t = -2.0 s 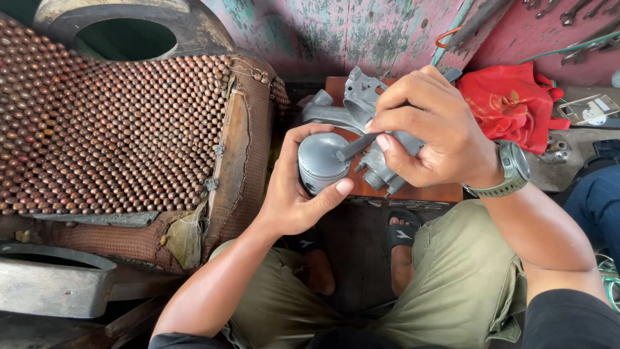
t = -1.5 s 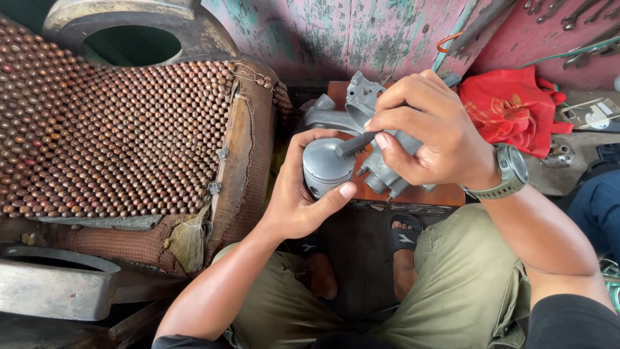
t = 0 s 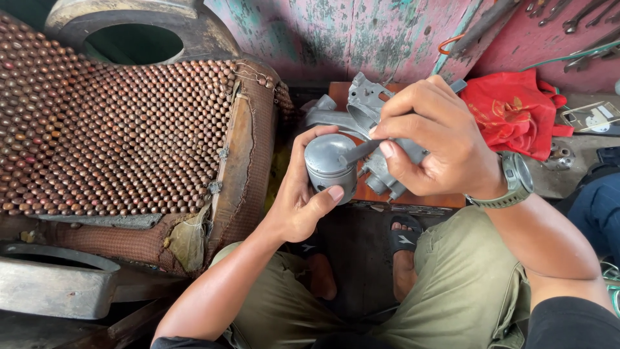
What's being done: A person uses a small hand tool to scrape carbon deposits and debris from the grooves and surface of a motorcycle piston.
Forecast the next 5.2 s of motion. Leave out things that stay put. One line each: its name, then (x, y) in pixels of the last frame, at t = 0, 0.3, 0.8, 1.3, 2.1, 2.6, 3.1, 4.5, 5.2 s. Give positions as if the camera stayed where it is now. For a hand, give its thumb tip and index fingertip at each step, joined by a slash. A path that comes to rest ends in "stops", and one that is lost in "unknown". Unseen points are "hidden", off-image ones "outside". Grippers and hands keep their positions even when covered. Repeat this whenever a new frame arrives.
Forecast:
small dark cleaning brush: (364, 149) (368, 144) (368, 135) (368, 140) (372, 132) (370, 139) (369, 136) (368, 142) (368, 142)
left hand: (339, 188)/(335, 132) (346, 183)/(334, 124) (335, 173)/(326, 116) (333, 176)/(325, 117) (338, 180)/(329, 121) (342, 180)/(331, 121) stops
right hand: (384, 138)/(379, 133) (391, 136)/(383, 127) (389, 129)/(383, 122) (390, 132)/(382, 124) (391, 126)/(385, 121) (391, 130)/(383, 124) stops

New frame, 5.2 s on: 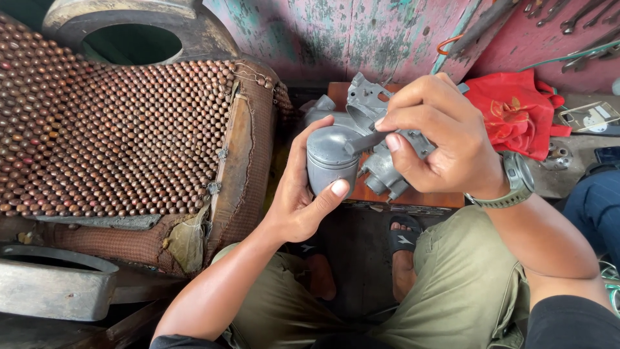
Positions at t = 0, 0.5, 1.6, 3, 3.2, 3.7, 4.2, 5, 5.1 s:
small dark cleaning brush: (368, 142) (371, 132) (369, 138) (368, 140) (369, 129) (367, 140) (369, 129) (369, 140) (367, 146)

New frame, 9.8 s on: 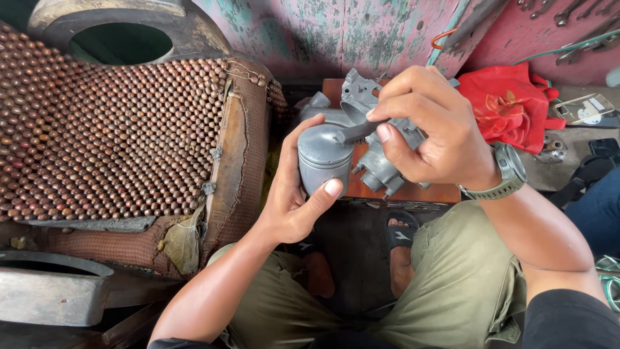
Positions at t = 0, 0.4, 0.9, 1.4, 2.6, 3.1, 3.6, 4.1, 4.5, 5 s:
small dark cleaning brush: (360, 130) (360, 132) (359, 143) (361, 130) (359, 137) (359, 141) (360, 130) (358, 146) (358, 145) (360, 128)
right hand: (382, 123)/(374, 116) (382, 124)/(374, 118) (382, 133)/(373, 125) (382, 122)/(374, 117) (383, 129)/(373, 121) (382, 132)/(373, 124) (382, 122)/(374, 116) (381, 137)/(371, 130) (381, 135)/(371, 128) (382, 120)/(374, 116)

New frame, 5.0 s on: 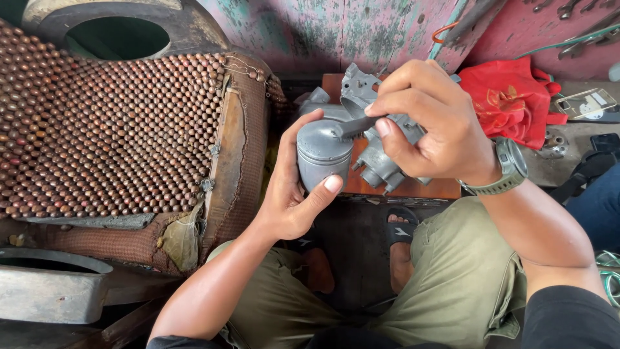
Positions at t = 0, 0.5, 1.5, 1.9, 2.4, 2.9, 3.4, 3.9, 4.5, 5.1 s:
small dark cleaning brush: (359, 124) (356, 138) (358, 126) (358, 127) (355, 140) (357, 126) (355, 139) (358, 125) (359, 133) (358, 131)
right hand: (381, 116)/(373, 112) (381, 130)/(371, 122) (381, 119)/(373, 112) (381, 119)/(371, 112) (378, 130)/(368, 122) (380, 119)/(372, 111) (380, 129)/(369, 122) (380, 118)/(372, 111) (381, 124)/(371, 119) (380, 126)/(371, 119)

